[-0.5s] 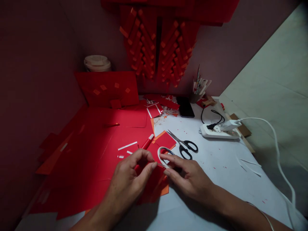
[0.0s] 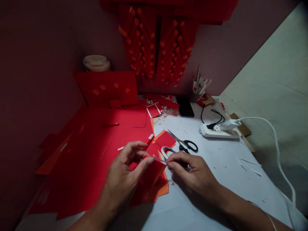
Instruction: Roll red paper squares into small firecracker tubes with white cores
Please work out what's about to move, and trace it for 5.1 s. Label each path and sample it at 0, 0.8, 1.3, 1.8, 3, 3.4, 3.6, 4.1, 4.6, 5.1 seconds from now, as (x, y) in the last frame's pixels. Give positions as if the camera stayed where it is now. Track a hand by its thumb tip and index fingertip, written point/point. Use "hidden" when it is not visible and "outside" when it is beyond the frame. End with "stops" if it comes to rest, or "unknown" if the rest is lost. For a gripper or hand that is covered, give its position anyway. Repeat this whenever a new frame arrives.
thin roll of white double-sided tape: (169, 157) (169, 156) (170, 163) (173, 164) (182, 155) (194, 143) (194, 139) (192, 138) (191, 140) (194, 142)
red paper square with orange edges: (153, 172) (153, 170) (143, 184) (147, 185) (129, 173) stops
red paper square with orange edges: (166, 141) (166, 141) (166, 141) (166, 141) (166, 141) (166, 141) (170, 141) (160, 126) (154, 127) (173, 128)
left hand: (150, 156)/(146, 151) (152, 154)/(150, 153) (157, 174)/(165, 175) (162, 168)/(166, 174) unknown
right hand: (170, 164)/(166, 166) (170, 165)/(167, 168) (171, 162)/(170, 164) (170, 167)/(168, 168) (193, 148)/(192, 146) (208, 137)/(206, 137) (207, 134)/(205, 133) (203, 133)/(200, 134) (202, 133)/(198, 136) (200, 133)/(195, 135)

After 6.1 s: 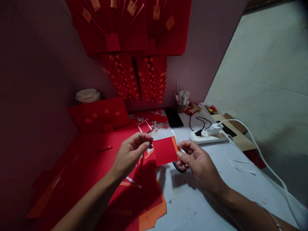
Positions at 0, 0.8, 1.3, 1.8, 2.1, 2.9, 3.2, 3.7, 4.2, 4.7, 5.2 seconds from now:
thin roll of white double-sided tape: (182, 159) (179, 146) (179, 148) (175, 158) (175, 160) (174, 160) (174, 159) (175, 159) (177, 159) (176, 159) (177, 153)
red paper square with orange edges: (166, 151) (172, 155) (167, 149) (165, 163) (164, 166) (163, 168) (162, 164) (162, 163) (163, 162) (163, 162) (167, 156)
left hand: (151, 142)/(153, 141) (159, 160)/(167, 166) (158, 153)/(160, 154) (165, 153)/(164, 156) (163, 153)/(161, 157) (165, 153)/(158, 158) (161, 149)/(156, 155) (160, 149)/(157, 155) (160, 151)/(158, 154) (161, 149)/(158, 155) (164, 155)/(162, 155)
right hand: (176, 150)/(178, 148) (181, 150)/(183, 143) (181, 147)/(183, 142) (172, 154)/(175, 152) (172, 156)/(174, 154) (171, 157)/(174, 155) (173, 162)/(173, 154) (174, 161)/(174, 153) (174, 154)/(176, 150) (173, 155)/(175, 151) (175, 154)/(178, 147)

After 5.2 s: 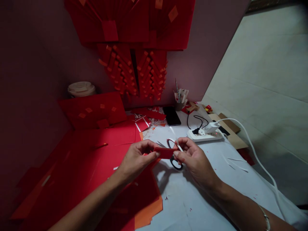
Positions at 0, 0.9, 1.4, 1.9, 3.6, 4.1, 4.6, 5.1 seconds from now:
thin roll of white double-sided tape: (175, 151) (175, 147) (176, 147) (177, 147) (174, 157) (173, 158) (171, 157) (168, 155)
red paper square with orange edges: (165, 153) (164, 149) (164, 149) (165, 149) (162, 162) (162, 162) (159, 163) (157, 172)
left hand: (162, 153)/(160, 152) (152, 153)/(162, 155) (153, 153)/(160, 155) (154, 150)/(160, 155) unknown
right hand: (173, 152)/(176, 145) (174, 159)/(177, 148) (174, 158)/(176, 148) (175, 157)/(179, 148) (172, 156)/(174, 146) (171, 156)/(173, 147) (171, 160)/(172, 149) (169, 165)/(171, 155)

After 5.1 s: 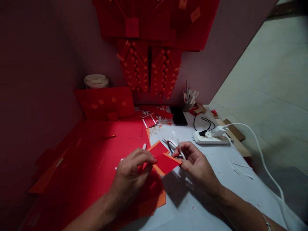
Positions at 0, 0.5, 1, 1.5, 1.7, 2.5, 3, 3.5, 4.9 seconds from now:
thin roll of white double-sided tape: (176, 151) (186, 144) (187, 144) (187, 145) (186, 144) (181, 150) (185, 147) stops
red paper square with orange edges: (167, 164) (142, 139) (172, 176) (173, 177) (173, 177) (173, 177) (173, 177) (173, 177) (162, 144)
red paper square with orange edges: (158, 150) (158, 150) (158, 150) (164, 147) (158, 135) (169, 150) (151, 139) (134, 158) hidden
left hand: (150, 162)/(156, 166) (138, 148)/(138, 144) (166, 165)/(167, 161) (159, 156)/(162, 157) (153, 140)/(156, 141) (166, 157)/(171, 150) (142, 142)/(149, 141) (119, 159)/(132, 155) (152, 142)/(165, 145)
right hand: (176, 160)/(179, 152) (183, 147)/(187, 141) (185, 149)/(188, 143) (184, 148)/(187, 143) (184, 149)/(186, 143) (178, 150)/(181, 145) (185, 150)/(188, 144) stops

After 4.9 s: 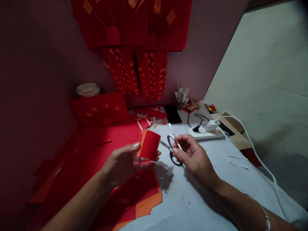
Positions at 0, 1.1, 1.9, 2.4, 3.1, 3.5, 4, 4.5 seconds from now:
thin roll of white double-sided tape: (175, 147) (166, 155) (166, 162) (168, 161) (170, 160) stops
red paper square with orange edges: (149, 145) (162, 166) (160, 175) (160, 170) (163, 171) stops
left hand: (141, 144)/(156, 146) (158, 157)/(152, 157) (160, 164)/(161, 170) (161, 167)/(164, 173) (161, 166)/(165, 169) (160, 161)/(161, 164) (161, 164)/(164, 166) (162, 164)/(164, 167)
right hand: (173, 148)/(176, 141) (168, 154)/(169, 148) (167, 163)/(165, 160) (168, 163)/(166, 158) (169, 163)/(167, 156) (168, 160)/(169, 153) (168, 162)/(168, 154) (168, 163)/(167, 155)

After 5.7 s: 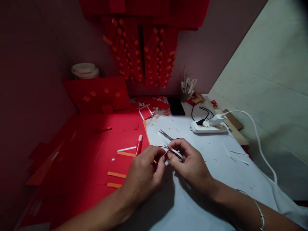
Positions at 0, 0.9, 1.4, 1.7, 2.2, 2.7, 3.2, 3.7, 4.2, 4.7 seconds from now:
thin roll of white double-sided tape: (171, 154) (170, 156) (169, 155) (170, 157) (169, 155) (167, 153) (167, 156) (167, 155) (171, 151) (178, 143)
red paper square with orange edges: (164, 159) (164, 161) (163, 159) (162, 161) (163, 162) (162, 157) (163, 160) (162, 161) (159, 158) (150, 153)
small orange paper strip: hidden hidden hidden hidden hidden hidden hidden (167, 153) (169, 148) (181, 138)
left hand: (163, 157)/(168, 158) (162, 157)/(167, 161) (162, 158)/(167, 159) (162, 160)/(166, 159) (161, 159)/(165, 160) (160, 163)/(165, 163) (159, 163)/(165, 164) (157, 156)/(161, 161) (150, 146)/(150, 155) (142, 141)/(140, 151)
right hand: (170, 155)/(170, 150) (169, 157)/(168, 153) (168, 156)/(169, 152) (169, 155)/(170, 151) (169, 154)/(171, 150) (169, 156)/(172, 153) (168, 158)/(170, 154) (167, 153)/(174, 150) (174, 144)/(178, 142) (186, 135)/(189, 131)

